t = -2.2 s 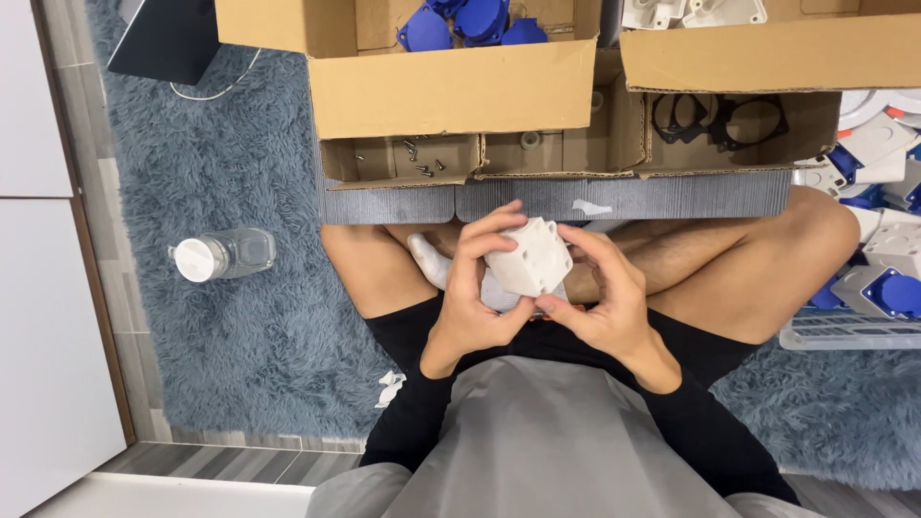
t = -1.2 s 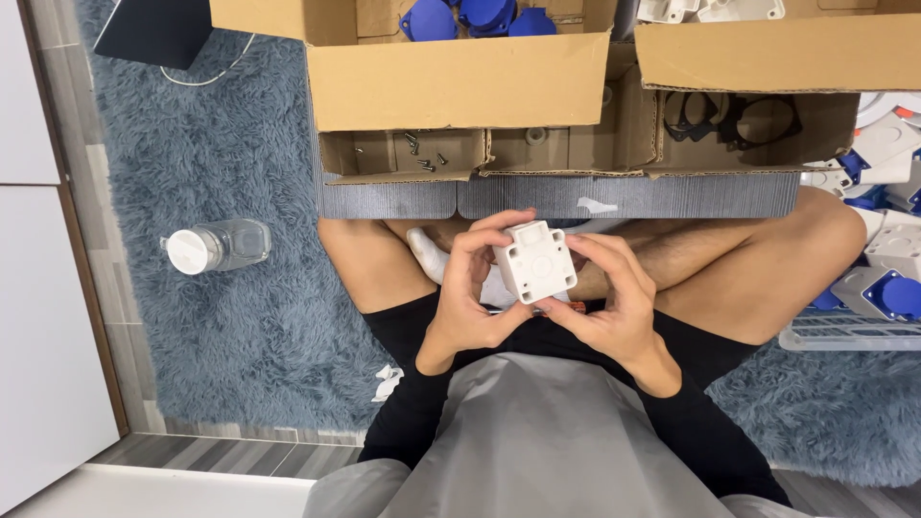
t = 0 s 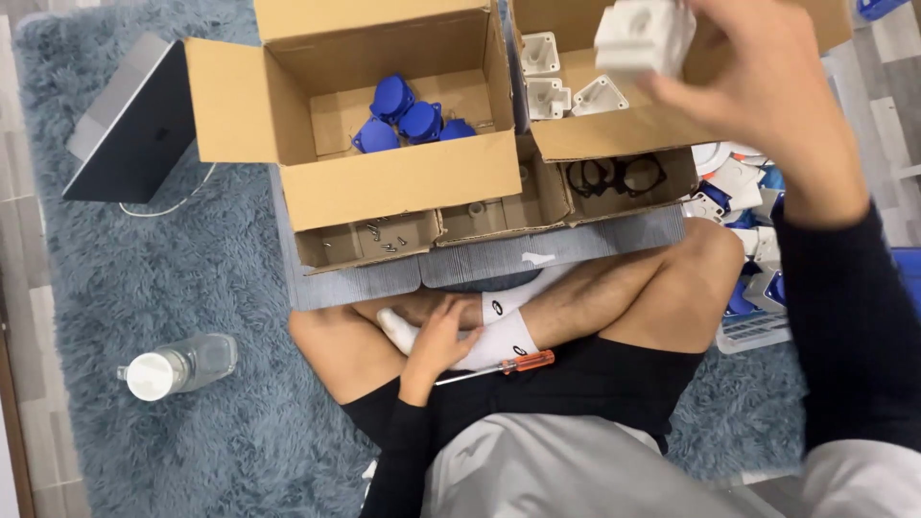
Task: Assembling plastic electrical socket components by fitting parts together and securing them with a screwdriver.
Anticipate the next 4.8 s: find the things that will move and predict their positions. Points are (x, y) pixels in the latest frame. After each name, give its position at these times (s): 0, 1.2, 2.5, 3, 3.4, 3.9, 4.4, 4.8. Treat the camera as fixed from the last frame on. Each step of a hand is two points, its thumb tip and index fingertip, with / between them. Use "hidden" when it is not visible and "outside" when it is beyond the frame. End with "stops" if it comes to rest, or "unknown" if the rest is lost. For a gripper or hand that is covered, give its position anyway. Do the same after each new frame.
white square socket housing: (643, 39) (729, 99) stops
white socket with blue cap: hidden hidden (851, 261) (776, 269) (707, 276) (605, 287) (536, 266) (527, 272)
left hand: (478, 331)/(473, 303) (489, 313)/(472, 293) (421, 346)/(417, 341) unknown
right hand: (646, 75)/(673, 4) (823, 85)/(851, 48) (815, 260)/(894, 253) unknown

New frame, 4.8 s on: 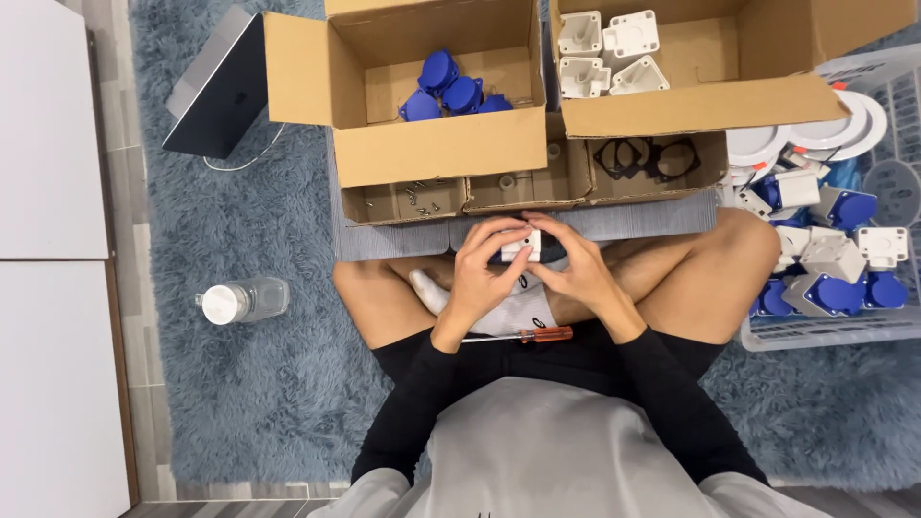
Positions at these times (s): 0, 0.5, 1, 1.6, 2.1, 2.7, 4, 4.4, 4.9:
white socket with blue cap: (518, 245) (515, 247) (515, 251) (511, 255) (512, 260) (520, 265) stops
left hand: (531, 248)/(532, 232) (535, 255)/(530, 245) (538, 252)/(530, 236) (530, 254)/(534, 237) (529, 259)/(537, 241) (520, 260)/(539, 250) (521, 259)/(534, 251) (520, 261)/(539, 253) (530, 262)/(533, 246)

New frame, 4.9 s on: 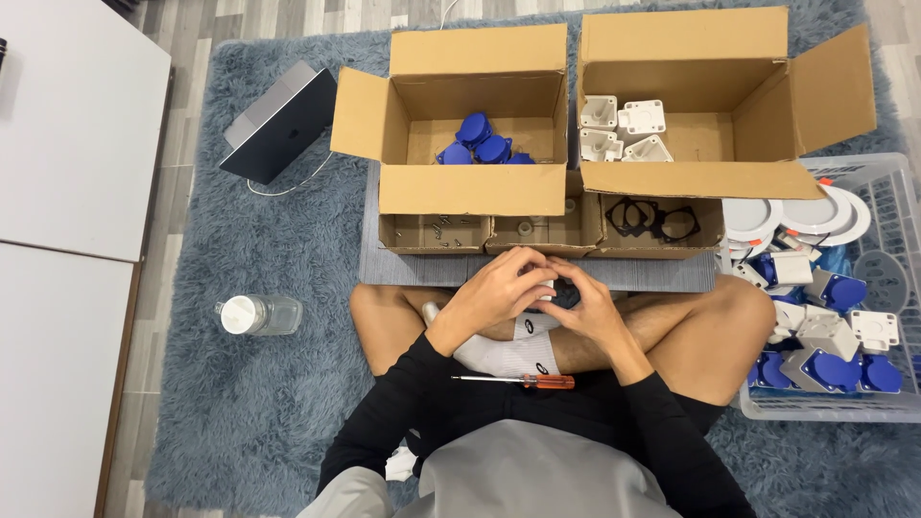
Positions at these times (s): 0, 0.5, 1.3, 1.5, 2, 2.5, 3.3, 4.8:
white socket with blue cap: (541, 289) (536, 282) (533, 271) (533, 271) (533, 271) (533, 271) (533, 271) (541, 274)
left hand: (550, 290)/(554, 275) (537, 274)/(550, 261) (489, 248)/(486, 231) (485, 247)/(496, 238) (482, 242)/(496, 232) (481, 241)/(495, 230) (497, 237)/(490, 217) (529, 302)/(559, 285)
right hand: (535, 302)/(549, 267) (536, 300)/(550, 263) (566, 314)/(573, 313) (562, 320)/(566, 309) (559, 326)/(563, 315) (560, 326)/(563, 315) (559, 327)/(563, 317) (532, 393)/(531, 375)

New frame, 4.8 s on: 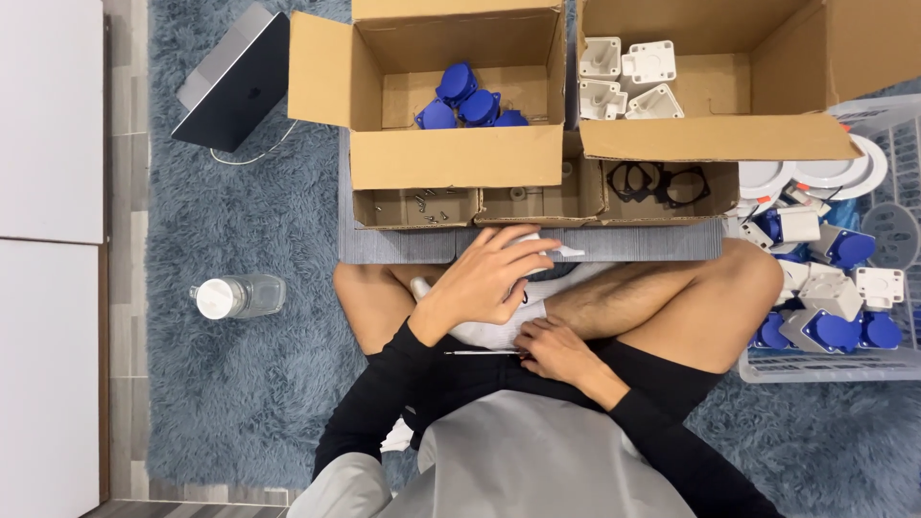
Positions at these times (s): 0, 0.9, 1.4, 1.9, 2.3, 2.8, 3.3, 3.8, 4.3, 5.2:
white socket with blue cap: (530, 253) (510, 256) (518, 252) stops
orange-handled screwdriver: (509, 353) (607, 332) (648, 289) (647, 281) (644, 285) stops
left hand: (518, 283)/(549, 264) (517, 281)/(507, 230) (537, 272)/(522, 233) stops
right hand: (523, 364)/(522, 346) (629, 360)/(625, 331) (708, 293)/(711, 283) (705, 288)/(708, 278) (698, 286)/(690, 282) (679, 306)/(691, 287) (685, 298)/(686, 281) (686, 289)/(682, 278) (684, 287)/(681, 278) (684, 281)/(675, 279)

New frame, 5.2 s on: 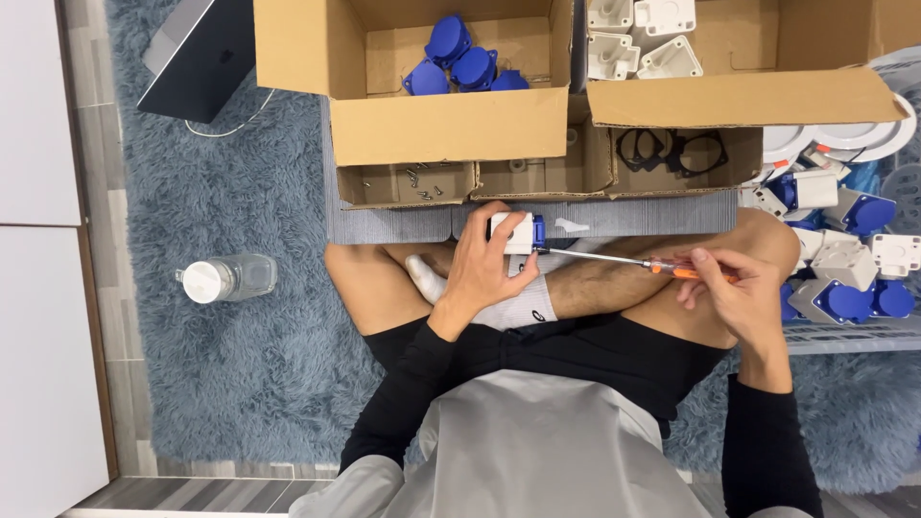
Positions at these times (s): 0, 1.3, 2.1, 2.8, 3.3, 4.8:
right hand: (696, 258)/(686, 255) (697, 261)/(686, 259) (693, 278)/(695, 262) (690, 283)/(694, 256) (690, 280)/(695, 252) (701, 264)/(685, 253)

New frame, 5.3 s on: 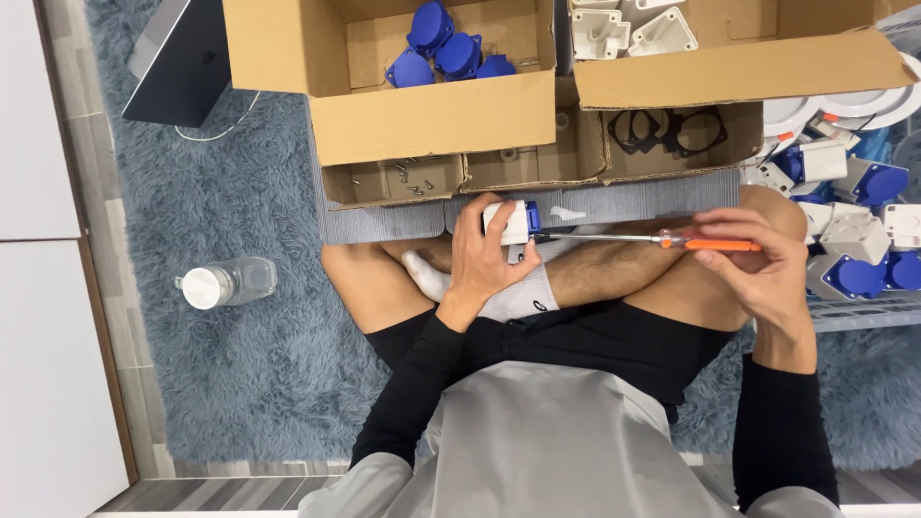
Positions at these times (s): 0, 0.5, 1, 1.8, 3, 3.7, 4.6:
orange-handled screwdriver: (655, 239) (657, 233) (655, 238) (664, 247) (681, 240) (674, 240) (659, 244)
left hand: (531, 240)/(511, 200) (531, 241)/(511, 200) (532, 240)/(511, 199) (538, 245)/(546, 231) (536, 248)/(505, 201) (523, 250)/(524, 225) (553, 249)/(537, 207)
right hand: (698, 259)/(703, 230) (704, 250)/(713, 224) (704, 247)/(706, 233) (714, 261)/(723, 248) (764, 239)/(767, 229) (754, 240)/(757, 232) (722, 243)/(719, 238)

